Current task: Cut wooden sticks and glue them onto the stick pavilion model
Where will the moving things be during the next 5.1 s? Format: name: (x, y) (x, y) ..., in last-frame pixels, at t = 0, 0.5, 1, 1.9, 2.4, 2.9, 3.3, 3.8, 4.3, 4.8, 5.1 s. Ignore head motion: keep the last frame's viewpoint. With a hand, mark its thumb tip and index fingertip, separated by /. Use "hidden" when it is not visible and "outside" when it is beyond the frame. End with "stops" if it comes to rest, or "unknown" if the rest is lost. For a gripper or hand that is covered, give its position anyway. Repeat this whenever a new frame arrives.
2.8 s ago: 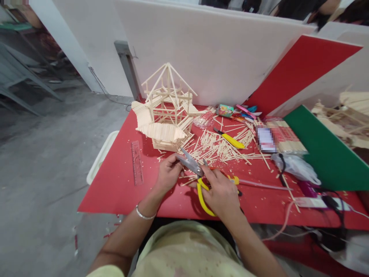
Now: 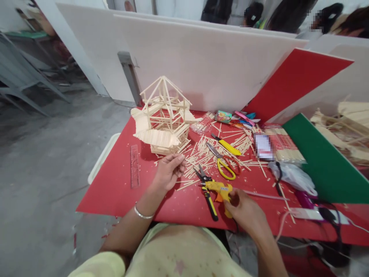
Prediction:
yellow hot glue gun: (221, 191) (218, 191) (228, 184) (175, 123) (172, 124) (174, 125) stops
short wooden stick: (183, 158) (180, 153) (179, 153) (179, 147) stops
left hand: (183, 157)/(182, 159) (180, 154)/(179, 156) (179, 154)/(177, 156) (181, 148)/(180, 152) (180, 147)/(180, 152) stops
right hand: (227, 200)/(231, 197) (226, 202)/(227, 194) (231, 196)/(233, 191) (206, 144)/(216, 137) stops

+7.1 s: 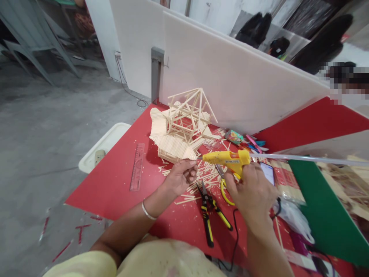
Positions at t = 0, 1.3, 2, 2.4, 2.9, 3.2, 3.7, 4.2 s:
right hand: (230, 170)/(240, 166) (226, 168)/(237, 167) (228, 170)/(240, 168) (229, 171)/(241, 169) (226, 171)/(244, 172) (224, 168)/(241, 170) (222, 169)/(239, 168) (221, 169)/(237, 168)

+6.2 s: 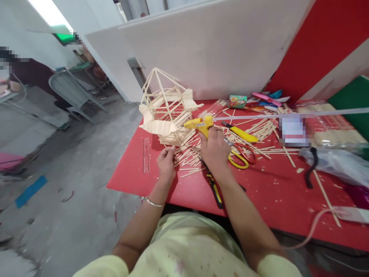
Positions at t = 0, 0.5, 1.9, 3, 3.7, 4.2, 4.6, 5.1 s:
yellow hot glue gun: (201, 125) (197, 136) (202, 128) (209, 145) (202, 148) (217, 149) (231, 145) (231, 147)
short wooden stick: (173, 147) (172, 145) (170, 145) (171, 146) (166, 146) (176, 154) (186, 161) hidden
left hand: (174, 147)/(174, 152) (173, 146)/(173, 151) (171, 146)/(173, 150) (172, 147)/(174, 150) (167, 147)/(170, 149) unknown
right hand: (200, 133)/(208, 128) (199, 146)/(204, 139) (203, 138)/(207, 133) (211, 152)/(215, 147) (207, 157)/(210, 151) (215, 161)/(221, 153) (226, 158)/(233, 153) (224, 159)/(231, 154)

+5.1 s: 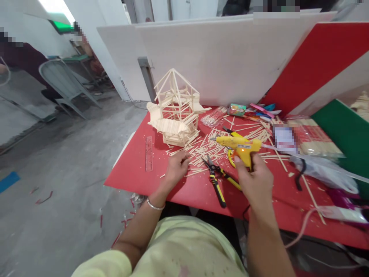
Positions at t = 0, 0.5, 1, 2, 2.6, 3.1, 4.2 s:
yellow hot glue gun: (241, 147) (224, 131) (231, 115) (229, 116) (217, 122) stops
left hand: (192, 158)/(190, 164) (182, 157)/(186, 159) (185, 155)/(190, 158) (186, 149)/(192, 151) (187, 147)/(193, 147) stops
right hand: (236, 157)/(240, 155) (220, 140)/(226, 137) (227, 123)/(234, 122) (225, 124)/(230, 122) (216, 129)/(219, 128) stops

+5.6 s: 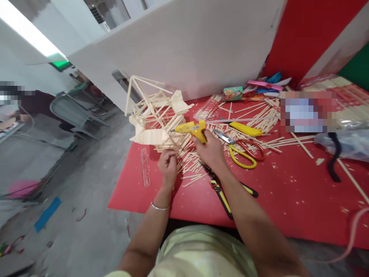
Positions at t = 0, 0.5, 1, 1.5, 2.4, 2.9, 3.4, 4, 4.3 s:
yellow hot glue gun: (194, 129) (175, 124) (153, 127) (151, 127) (149, 127) (150, 132) (149, 133) (152, 132) (173, 115)
left hand: (174, 156)/(179, 155) (167, 157)/(172, 155) (165, 160)/(168, 159) (163, 161)/(166, 159) (163, 161)/(166, 160) (163, 161)/(165, 160) (162, 161)/(164, 160) (160, 160)/(163, 159) (159, 158)/(159, 153)
right hand: (196, 137)/(199, 134) (179, 135)/(183, 124) (161, 136)/(161, 123) (157, 135)/(158, 124) (156, 137)/(158, 125) (154, 140)/(158, 129) (153, 141)/(157, 129) (159, 139)/(160, 126) (174, 130)/(182, 117)

